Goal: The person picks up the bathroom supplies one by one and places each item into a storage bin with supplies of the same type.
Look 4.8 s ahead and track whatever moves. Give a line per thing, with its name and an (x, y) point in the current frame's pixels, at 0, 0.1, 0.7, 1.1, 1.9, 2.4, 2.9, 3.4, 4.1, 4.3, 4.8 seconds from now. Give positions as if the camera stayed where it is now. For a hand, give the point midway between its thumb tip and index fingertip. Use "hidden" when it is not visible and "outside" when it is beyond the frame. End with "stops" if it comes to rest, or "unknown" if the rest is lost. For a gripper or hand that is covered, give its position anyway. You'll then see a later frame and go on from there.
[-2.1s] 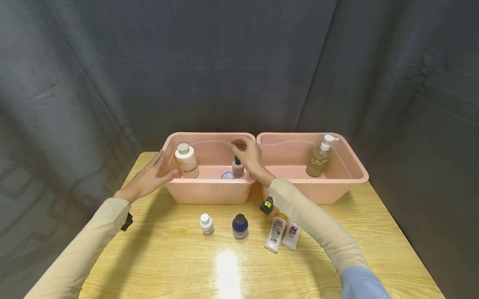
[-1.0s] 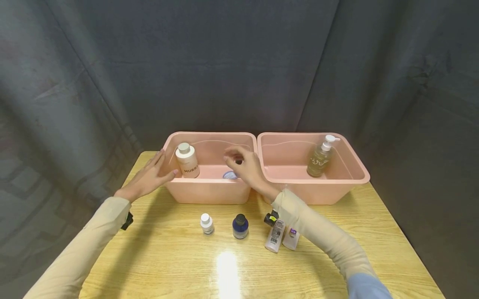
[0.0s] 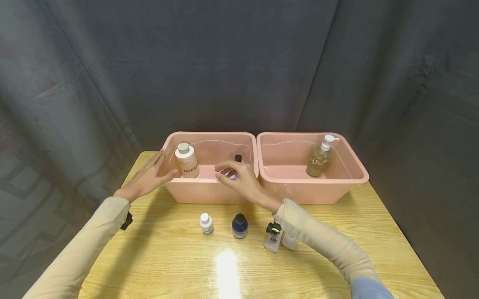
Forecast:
small white bottle with blue label: (207, 223) (207, 223) (207, 223) (207, 223) (207, 223) (207, 223) (207, 223) (207, 223) (206, 221) (206, 219) (205, 212)
right hand: (217, 173) (216, 175) (209, 195) (207, 202) (204, 214) (204, 218) (204, 222) (204, 223) (203, 218) (203, 217) (202, 209)

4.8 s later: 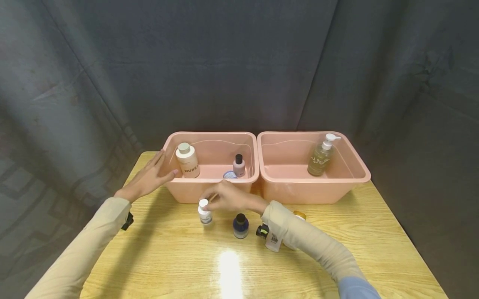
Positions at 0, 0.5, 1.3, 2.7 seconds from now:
small white bottle with blue label: (205, 212) (204, 205) (205, 193) (214, 153)
right hand: (202, 209) (202, 200) (204, 184) (218, 140)

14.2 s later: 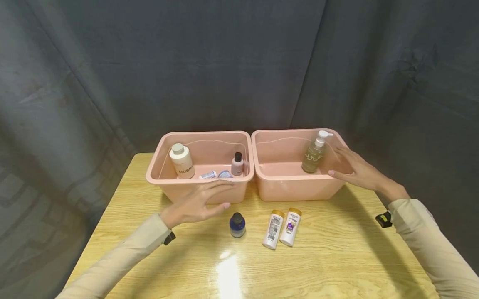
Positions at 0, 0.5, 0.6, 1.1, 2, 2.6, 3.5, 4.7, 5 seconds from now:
blue bottle with black cap: (237, 225) (237, 225) (237, 225) (237, 225) (237, 225) (237, 225) (238, 224) (243, 213) (245, 210)
left hand: (234, 197) (236, 203) (236, 204) (241, 210) (243, 217) (244, 222) (243, 221) (246, 206) (247, 202)

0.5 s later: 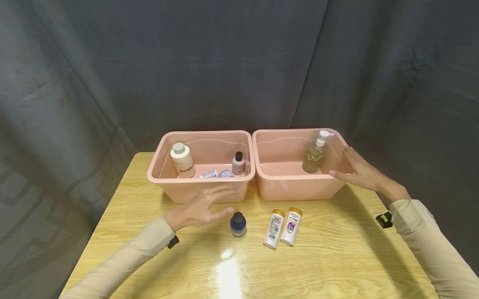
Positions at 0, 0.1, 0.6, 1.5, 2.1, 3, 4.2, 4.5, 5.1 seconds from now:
blue bottle with black cap: (238, 224) (238, 224) (238, 224) (238, 224) (238, 225) (239, 224) (244, 212) (246, 209) (252, 204)
left hand: (237, 202) (237, 204) (242, 209) (244, 217) (245, 221) (244, 221) (247, 205) (248, 202) (255, 195)

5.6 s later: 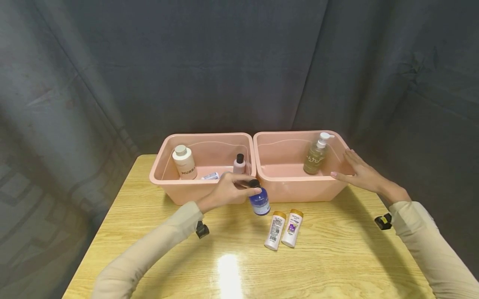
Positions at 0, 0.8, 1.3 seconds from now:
blue bottle with black cap: (259, 199) (270, 185) (273, 174)
left hand: (261, 189) (272, 173) (273, 160)

